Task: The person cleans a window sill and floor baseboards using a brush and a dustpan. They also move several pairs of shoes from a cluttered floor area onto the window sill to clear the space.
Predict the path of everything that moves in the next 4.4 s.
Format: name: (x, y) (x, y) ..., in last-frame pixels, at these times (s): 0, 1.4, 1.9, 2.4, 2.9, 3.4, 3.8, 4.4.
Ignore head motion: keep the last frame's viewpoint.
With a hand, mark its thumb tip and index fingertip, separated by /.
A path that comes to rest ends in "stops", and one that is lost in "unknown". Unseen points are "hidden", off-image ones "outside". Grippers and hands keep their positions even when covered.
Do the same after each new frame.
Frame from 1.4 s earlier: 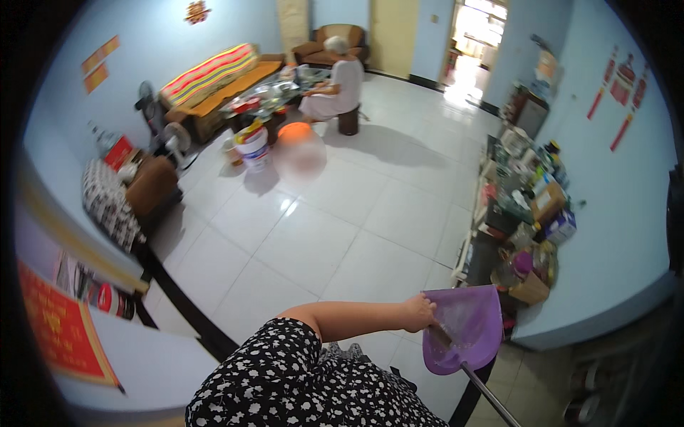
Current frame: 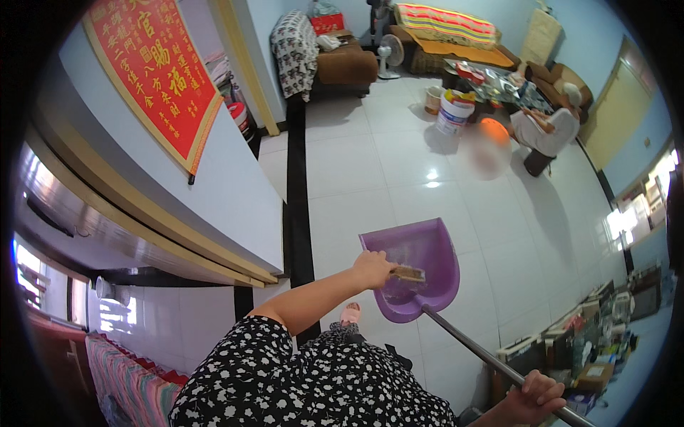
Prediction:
purple long-handled dustpan: (419, 272) (395, 119) (359, 77) (353, 63) (365, 51) (351, 72) (347, 171) (337, 259)
wooden hand brush: (404, 273) (397, 174) (355, 116) (352, 103) (355, 82) (338, 110) (345, 202) (352, 294)
left hand: (387, 275)/(394, 264) (389, 182)/(387, 182) (350, 124)/(349, 122) (345, 105)/(345, 107) (357, 87)/(353, 87) (346, 116)/(336, 114) (350, 199)/(341, 206) (364, 280)/(360, 279)
right hand: (563, 407)/(539, 401) (504, 92)/(499, 107) (449, 49)/(446, 61) (433, 37)/(430, 46) (423, 18)/(426, 27) (390, 19)/(393, 29) (348, 63)/(352, 74) (268, 182)/(280, 183)

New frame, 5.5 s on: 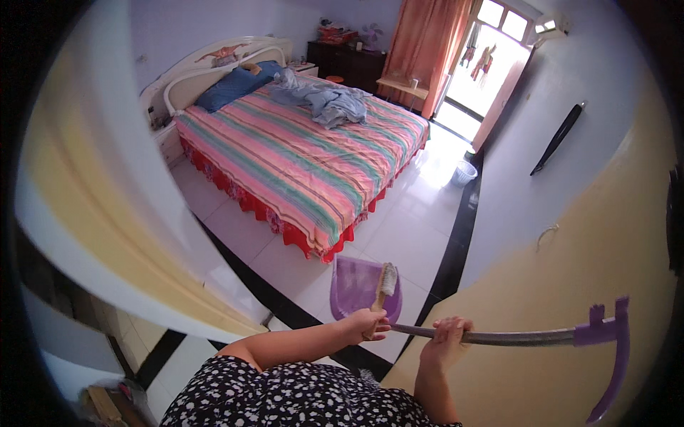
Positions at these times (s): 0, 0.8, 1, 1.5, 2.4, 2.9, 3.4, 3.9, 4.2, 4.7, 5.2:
purple long-handled dustpan: (363, 292) (424, 152) (429, 141) (457, 115) (460, 90) (466, 89) (463, 83) (469, 83) (470, 82) (464, 82) (456, 76)
wooden hand brush: (384, 288) (431, 170) (441, 156) (451, 129) (454, 100) (459, 96) (462, 96) (469, 94) (470, 91) (467, 86) (454, 77)
left hand: (382, 313)/(383, 318) (440, 180)/(439, 182) (448, 164)/(447, 165) (455, 133)/(454, 135) (453, 101)/(455, 103) (459, 97)/(460, 98) (463, 95)/(464, 98) (469, 95)/(470, 97) (471, 92)/(473, 93) (468, 87)/(468, 88) (455, 77)/(456, 78)
right hand: (460, 318)/(452, 331) (475, 142)/(486, 140) (467, 136)/(472, 135) (489, 119)/(484, 124) (476, 91)/(473, 94) (476, 90)/(475, 93) (474, 85)/(473, 87) (477, 84)/(476, 86) (476, 83)/(476, 84) (471, 78)/(472, 79) (457, 69)/(458, 71)

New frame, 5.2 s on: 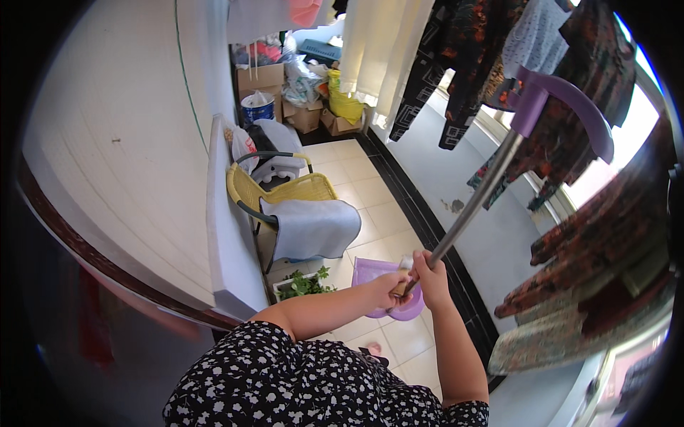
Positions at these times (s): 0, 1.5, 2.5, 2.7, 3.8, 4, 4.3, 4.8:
purple long-handled dustpan: (385, 288) (370, 124) (330, 83) (333, 81) (323, 80) (329, 79) (339, 78) (364, 79)
wooden hand brush: (404, 272) (348, 119) (316, 74) (321, 71) (338, 74) (344, 73) (355, 74) (381, 79)
cream curtain: (379, 56) (379, 56) (379, 56) (379, 56) (375, 34) (359, 24) (367, 33) (388, 62)
left hand: (406, 279)/(410, 283) (353, 120)/(355, 122) (321, 76)/(321, 79) (327, 72)/(326, 74) (339, 77)/(340, 77) (343, 76)/(344, 77) (353, 77)/(355, 77) (377, 79)/(379, 81)
right hand: (415, 253)/(414, 269) (355, 101)/(351, 103) (320, 68)/(317, 73) (323, 65)/(321, 69) (371, 49)/(378, 49) (378, 49)/(387, 51) (382, 48)/(393, 50) (406, 39)/(408, 38)

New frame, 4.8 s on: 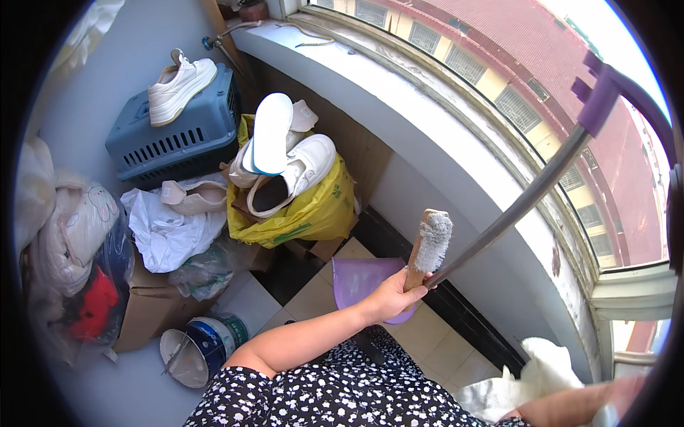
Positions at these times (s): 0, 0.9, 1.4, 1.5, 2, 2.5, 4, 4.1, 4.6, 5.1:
purple long-handled dustpan: (369, 286) (446, 249) (388, 213) (379, 207) (377, 198) (421, 215) (408, 209) (402, 207) (383, 165) (379, 158)
wooden hand brush: (426, 252) (520, 243) (481, 197) (475, 193) (474, 187) (508, 233) (491, 211) (488, 210) (477, 179) (472, 175)
white sneaker: (180, 89) (180, 89) (180, 89) (180, 89) (195, 63) (418, 94) (424, 104) (422, 103) (432, 86) (432, 86)
left hand: (425, 289)/(429, 276) (498, 266)/(500, 267) (257, 120)/(263, 117) (215, 122)/(217, 111) (163, 84)/(162, 77) (359, 80)/(369, 75) (465, 135)/(496, 120) (456, 126)/(490, 118) (406, 69)/(425, 54) (348, 64)/(345, 56)

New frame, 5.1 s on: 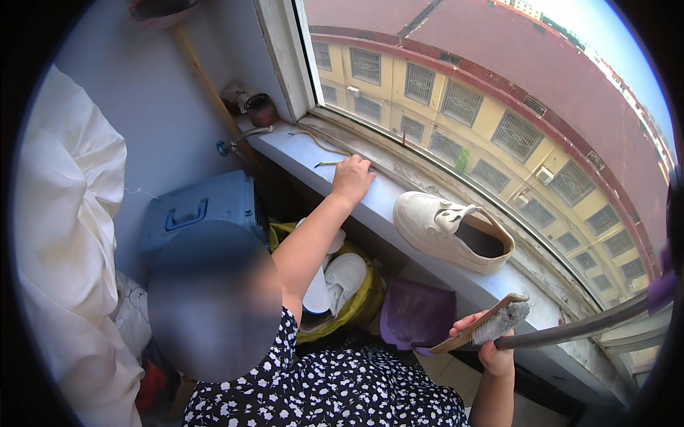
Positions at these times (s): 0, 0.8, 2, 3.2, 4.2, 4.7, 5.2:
purple long-handled dustpan: (417, 316) (448, 320) (434, 319) (406, 336) (387, 334) stops
wooden hand brush: (486, 325) (495, 325) (509, 324) (490, 323) (475, 317) (471, 319) (467, 321)
white sneaker: (452, 231) (452, 231) (435, 214) (359, 174) stops
pair of white and blue insoles: (316, 286) (316, 286) (316, 286) (315, 266) (245, 255) (199, 216) (195, 226)
left hand: (373, 176)/(369, 166) (419, 312)/(426, 302) (416, 173)/(404, 171) (310, 245)/(299, 241) (238, 245)/(249, 241) (186, 222)/(188, 222) (195, 227)/(181, 233)
right hand: (488, 346)/(473, 317) (493, 349)/(475, 316) (510, 347)/(497, 312) (496, 342)/(480, 311) (485, 331)/(469, 301) unknown

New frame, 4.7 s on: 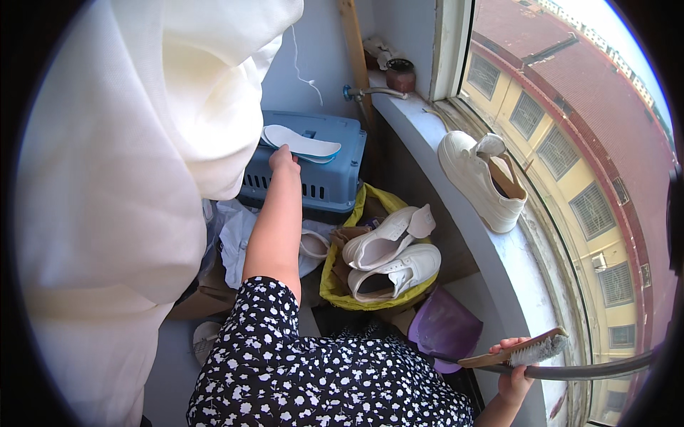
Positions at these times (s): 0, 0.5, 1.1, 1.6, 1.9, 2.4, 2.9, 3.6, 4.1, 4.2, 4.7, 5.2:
purple long-handled dustpan: (443, 335) (443, 334) (446, 345) (448, 354) (450, 355) (466, 377) (479, 391) (479, 384) (470, 369) (471, 369) (489, 406) outside
wooden hand brush: (519, 354) (516, 354) (515, 364) (513, 373) (515, 377) (519, 394) (521, 417) (525, 407) (523, 396) (522, 397) outside outside
white sneaker: (395, 274) (395, 274) (405, 268) (397, 268) (397, 268) (476, 294) (525, 274) (534, 286) stops
white sneaker with strap: (385, 238) (385, 238) (385, 238) (385, 238) (385, 238) (385, 238) (385, 238) (385, 238) (395, 240) (395, 237) (461, 336) (569, 420)
left hand: (285, 144)/(285, 145) (296, 152)/(277, 152) (394, 291)/(382, 283) (397, 290)/(395, 282) (399, 283)/(399, 280) (455, 284)/(472, 283) (554, 268)/(557, 267) (556, 326)/(562, 311) (379, 230)/(391, 217) (372, 236)/(382, 224) (457, 310)/(486, 285) (566, 414)/(558, 410)

